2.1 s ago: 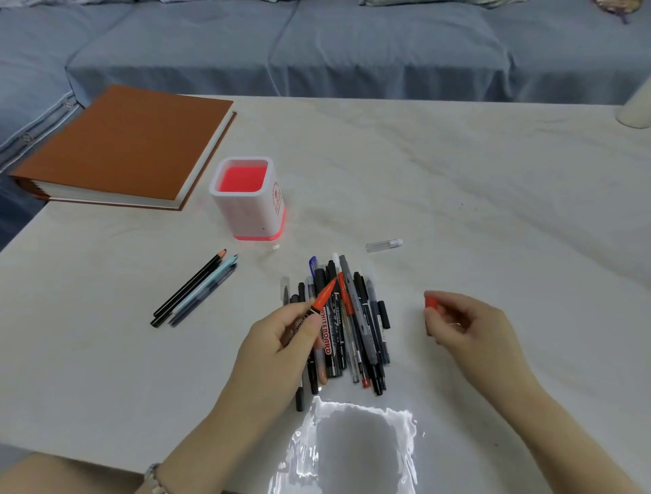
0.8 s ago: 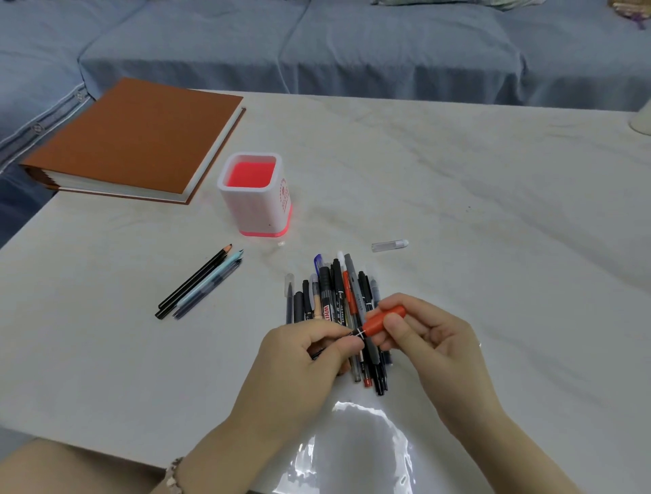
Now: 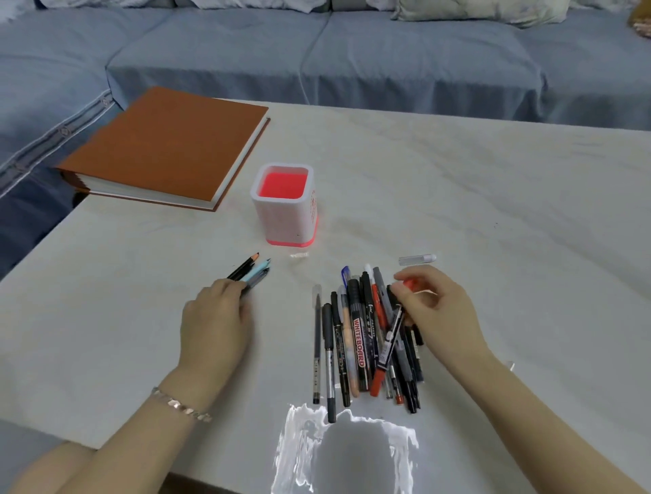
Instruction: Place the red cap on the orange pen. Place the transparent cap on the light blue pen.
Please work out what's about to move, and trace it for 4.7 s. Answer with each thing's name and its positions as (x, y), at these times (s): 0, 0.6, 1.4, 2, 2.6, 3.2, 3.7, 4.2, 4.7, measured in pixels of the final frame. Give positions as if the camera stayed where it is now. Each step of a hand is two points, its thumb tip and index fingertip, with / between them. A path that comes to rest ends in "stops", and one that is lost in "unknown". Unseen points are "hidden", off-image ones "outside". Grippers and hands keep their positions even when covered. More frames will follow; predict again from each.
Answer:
orange and black marker pen: (390, 346) (384, 361) stops
red pen cap: (408, 286) (382, 308) stops
gray gel pen: (249, 284) (290, 301) (392, 344) (401, 363) (413, 365) (384, 334) (390, 340) (394, 352) (394, 352)
clear pen cap: hidden hidden (452, 345) (459, 346) (441, 354) (426, 305) (395, 286) (388, 298) hidden
light blue pen: (250, 274) (250, 274) (250, 274) (250, 274) (250, 274) (250, 274) (265, 300) (308, 300) (381, 308)
transparent cap with white tip: (417, 259) (417, 259) (417, 259) (417, 259) (417, 259) (417, 259) (417, 259) (411, 265) (467, 300)
left hand: (237, 312)/(242, 296) (296, 296)/(296, 295) (385, 343)/(393, 345) (400, 375)/(405, 361) (404, 369)/(409, 345) (337, 305)/(349, 309) (256, 312)/(258, 307) (301, 305)/(310, 310) (361, 316)/(374, 318)
right hand: (388, 283)/(389, 280) (451, 324)/(450, 306) (461, 354)/(446, 337) (469, 359)/(441, 345) (445, 367)/(418, 353) (404, 303)/(398, 317) (373, 279)/(380, 275) (418, 263)/(414, 253) (459, 284)/(451, 292)

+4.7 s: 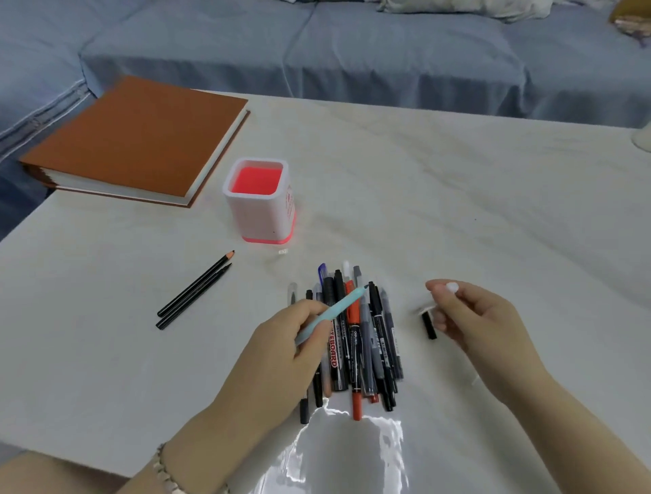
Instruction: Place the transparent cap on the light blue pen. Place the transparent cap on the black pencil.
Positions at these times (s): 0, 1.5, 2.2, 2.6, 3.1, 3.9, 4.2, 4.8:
light blue pen: (331, 313) (350, 325) (301, 356) (307, 311) stops
transparent cap with white tip: (439, 297) (389, 291) (329, 297) (303, 299) stops
black fine-tip pen: (193, 297) (193, 297) (205, 287) (205, 283) (254, 290) (332, 337) (344, 345) (352, 346)
black pen cap: (429, 326) (429, 326) (429, 326) (414, 322) (423, 319) (435, 318) (434, 297) (406, 317)
left hand: (329, 316)/(343, 318) (339, 331)/(351, 343) (201, 309)/(200, 297) (204, 292)/(195, 287) (255, 290)/(254, 298) (337, 333)/(342, 336) (349, 347)/(353, 349) (358, 358)/(368, 354)
right hand: (431, 282)/(422, 290) (362, 293)/(360, 296) (303, 326)/(308, 321) (398, 314)/(391, 309) (418, 316)/(415, 306) (430, 325)/(432, 300) (435, 299)/(439, 275) (398, 316)/(414, 303)

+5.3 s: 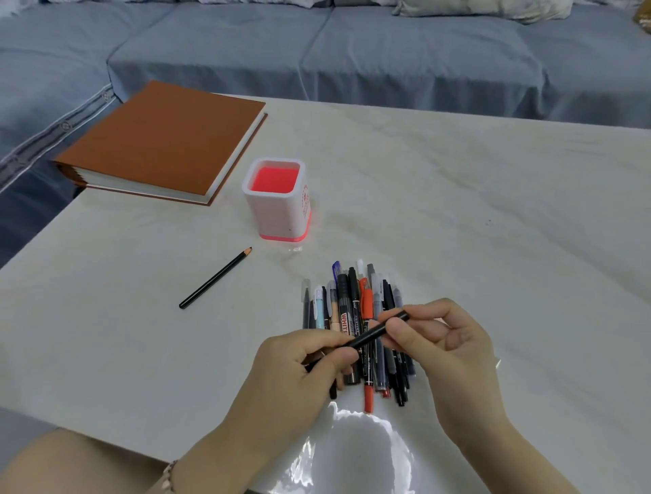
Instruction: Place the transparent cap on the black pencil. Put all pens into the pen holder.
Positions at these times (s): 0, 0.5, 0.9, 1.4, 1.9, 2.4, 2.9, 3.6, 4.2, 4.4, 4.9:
orange and black marker pen: (367, 356) (367, 356) (367, 356) (367, 356) (367, 356) (367, 356) (367, 356) (367, 356) (372, 355) (381, 352) (594, 185)
red pen cap: (367, 304) (367, 304) (367, 304) (367, 304) (367, 304) (367, 304) (367, 304) (367, 304) (369, 304) (371, 302) outside
black fine-tip pen: (356, 343) (343, 339) (333, 341) (333, 341) (333, 341) (333, 341) (333, 341) (333, 341) (333, 341) (333, 341) hidden
black pen cap: (394, 323) (355, 285) (330, 296) (330, 296) (330, 296) (330, 296) (330, 296) (330, 296) (330, 296) (330, 296) hidden
black pencil: (216, 278) (222, 266) (240, 278) (378, 311) (377, 328) (379, 338) (378, 330) (251, 292) stops
transparent pencil cap: (497, 364) (497, 364) (497, 364) (489, 373) (476, 321) (457, 311) (428, 307) (273, 294) stops
white and pink pen holder: (278, 200) (278, 200) (278, 200) (278, 200) (278, 200) (278, 200) (278, 200) (261, 221) (252, 293) (250, 293) (407, 252)
bunch of gray, red and black pens: hidden hidden hidden hidden hidden hidden hidden hidden (386, 335) (389, 338) (639, 172)
left hand: (352, 347)/(374, 357) (229, 293)/(228, 270) (225, 289)/(233, 283) (367, 317)/(381, 325) (368, 335)/(383, 338) (375, 345)/(396, 342) (370, 336)/(396, 338) (253, 221)/(253, 220) (241, 317)/(249, 315) (241, 316)/(251, 312) (391, 272)/(407, 260)
right hand: (388, 324)/(405, 319) (348, 279)/(347, 269) (351, 296)/(342, 282) (483, 358)/(502, 351) (471, 326)/(470, 323) (464, 311)/(449, 296) (426, 306)/(419, 301) (296, 183)/(305, 165) (360, 313)/(384, 309) (364, 315)/(379, 322) (598, 148)/(583, 161)

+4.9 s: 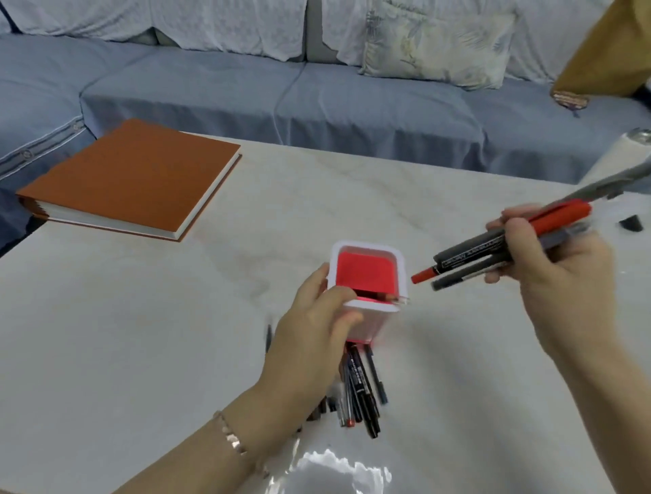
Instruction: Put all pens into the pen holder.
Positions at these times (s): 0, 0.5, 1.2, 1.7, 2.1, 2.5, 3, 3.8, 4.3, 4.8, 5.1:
orange and black marker pen: (493, 245) (416, 292) stops
red pen cap: (560, 216) (441, 277) stops
light blue pen: (284, 361) (284, 361) (284, 361) (284, 361) (281, 339) (278, 315) (274, 283) (356, 301) (412, 313) hidden hidden
transparent cap with white tip: (284, 331) (284, 331) (284, 331) (284, 331) (281, 316) (277, 299) (271, 272) hidden hidden hidden hidden
white and pink pen holder: (366, 290) (420, 311) (376, 280) (397, 308) (399, 313) (404, 318) (410, 322) (415, 324) (412, 323) stops
bunch of gray, red and black pens: (524, 236) (435, 287) stops
bunch of black and clear pens: (371, 387) (371, 387) (403, 360) (450, 273) (446, 314) stops
bunch of light blue and black pens: hidden (315, 365) (315, 365) (315, 365) (290, 374) (274, 379) (286, 292) (415, 292) (402, 301) (396, 301) (396, 301)
pair of black pens: hidden hidden hidden hidden hidden (310, 374) (310, 374) (310, 374) (310, 374) (310, 374) (293, 384)
left hand: (351, 309)/(365, 299) (413, 321)/(420, 317) (367, 287)/(371, 283) (387, 318)/(393, 306) (322, 323)/(300, 285) (286, 343)/(265, 331) (287, 271)/(295, 276) (406, 287)/(431, 232) (396, 280)/(407, 224) (304, 315)/(281, 279) (296, 355)/(273, 337)
right hand: (499, 215)/(490, 224) (444, 290)/(451, 273) (400, 367)/(410, 364) (429, 252)/(416, 279) (383, 316)/(425, 247) (389, 325)/(431, 254) (394, 328)/(421, 300) (393, 325)/(421, 299) (394, 329)/(410, 280) (393, 326)/(403, 292) (391, 326)/(400, 284)

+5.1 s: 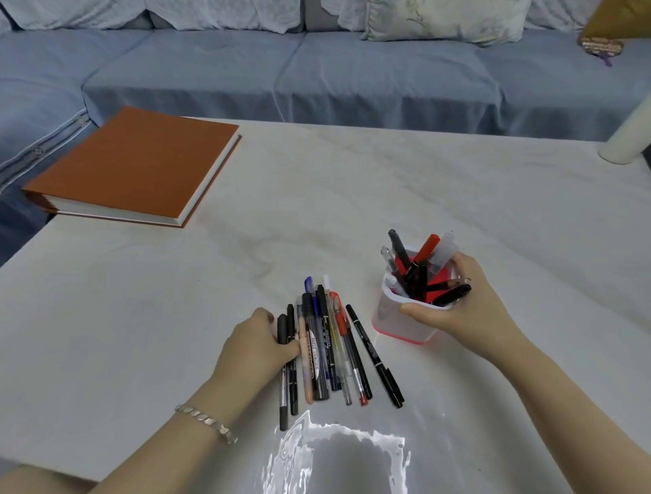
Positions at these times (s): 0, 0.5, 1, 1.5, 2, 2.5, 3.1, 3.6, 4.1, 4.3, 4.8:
pair of black pens: (288, 365) (269, 364) (381, 222) (418, 281) (406, 281) (406, 281) hidden hidden hidden hidden hidden
whiteboard marker and peach pen bunch: (311, 348) (311, 348) (311, 348) (311, 348) (284, 362) (320, 219) (391, 245) (414, 279) (402, 273) stops
bunch of blue and black pens: (323, 334) (323, 334) (323, 334) (323, 334) (323, 334) (323, 334) (323, 334) (323, 334) (319, 335) (307, 341) (314, 234)
left hand: (299, 335)/(276, 318) (280, 339)/(265, 347) (374, 198)/(381, 177) (414, 264)/(419, 230) (297, 337)/(277, 320) (331, 193)/(339, 173) (398, 224)/(393, 159) (414, 259)/(435, 233) (334, 317)/(319, 302) (318, 320)/(303, 315) (328, 215)/(341, 222)
right hand: (392, 302)/(402, 259) (393, 303)/(398, 255) (396, 302)/(406, 251) (394, 306)/(428, 270) (397, 305)/(424, 271) (400, 302)/(427, 272) (397, 304)/(430, 269) (402, 306)/(423, 278) (401, 311)/(419, 275) (404, 306)/(424, 269) (406, 306)/(429, 278)

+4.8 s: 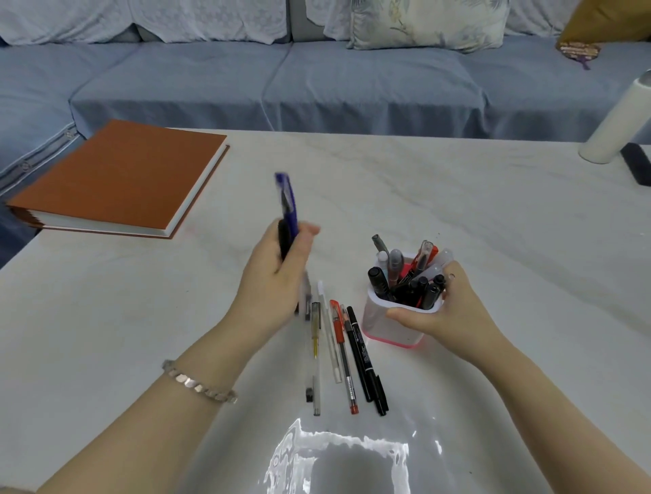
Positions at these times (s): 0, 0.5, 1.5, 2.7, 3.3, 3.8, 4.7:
bunch of blue and black pens: (291, 242) (384, 259) (395, 273) stops
bunch of clear gel pens: (313, 354) (313, 354) (324, 357) (377, 254) (379, 272) stops
red and white pen bunch: (337, 345) (337, 345) (337, 345) (337, 345) (342, 346) (306, 305) (357, 215)
left hand: (309, 223)/(323, 230) (396, 257)/(380, 191) (339, 330)/(315, 317) (392, 259)/(396, 224) (346, 320)/(324, 288) (303, 315)/(299, 317) (379, 219)/(384, 211)
right hand: (391, 310)/(411, 282) (380, 307)/(406, 275) (388, 307)/(414, 275) (386, 308)/(409, 268) (383, 310)/(410, 272) (382, 310)/(409, 274) (400, 316)/(422, 258)

